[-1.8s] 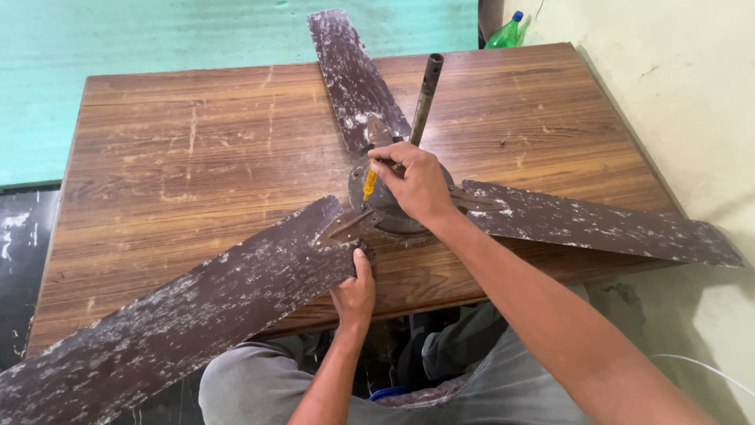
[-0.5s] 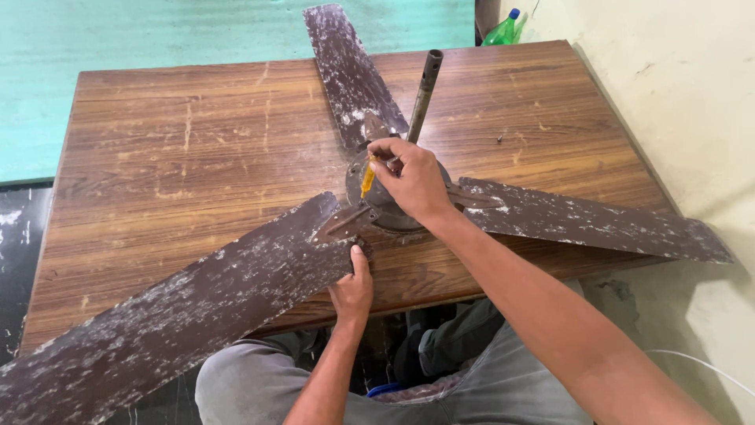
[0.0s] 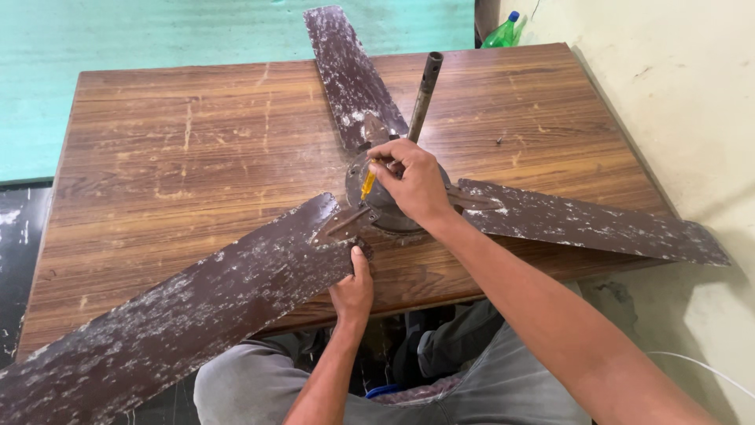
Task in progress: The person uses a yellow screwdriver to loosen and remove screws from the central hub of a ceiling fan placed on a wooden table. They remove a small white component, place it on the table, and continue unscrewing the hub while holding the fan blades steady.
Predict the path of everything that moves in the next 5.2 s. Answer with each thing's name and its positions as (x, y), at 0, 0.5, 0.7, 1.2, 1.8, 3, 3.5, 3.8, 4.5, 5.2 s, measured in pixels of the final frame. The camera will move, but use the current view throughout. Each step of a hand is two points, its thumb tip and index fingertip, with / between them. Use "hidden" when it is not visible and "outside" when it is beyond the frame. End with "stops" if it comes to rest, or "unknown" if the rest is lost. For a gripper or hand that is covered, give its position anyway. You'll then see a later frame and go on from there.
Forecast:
chipped brown fan blade: (177, 323) (173, 296) (170, 292) (169, 286) (173, 301) (172, 306) stops
left hand: (358, 250)/(356, 249) (351, 248)/(350, 247) (351, 249)/(348, 246) (344, 244)/(338, 239) (341, 246)/(338, 240) (345, 244)/(339, 239) stops

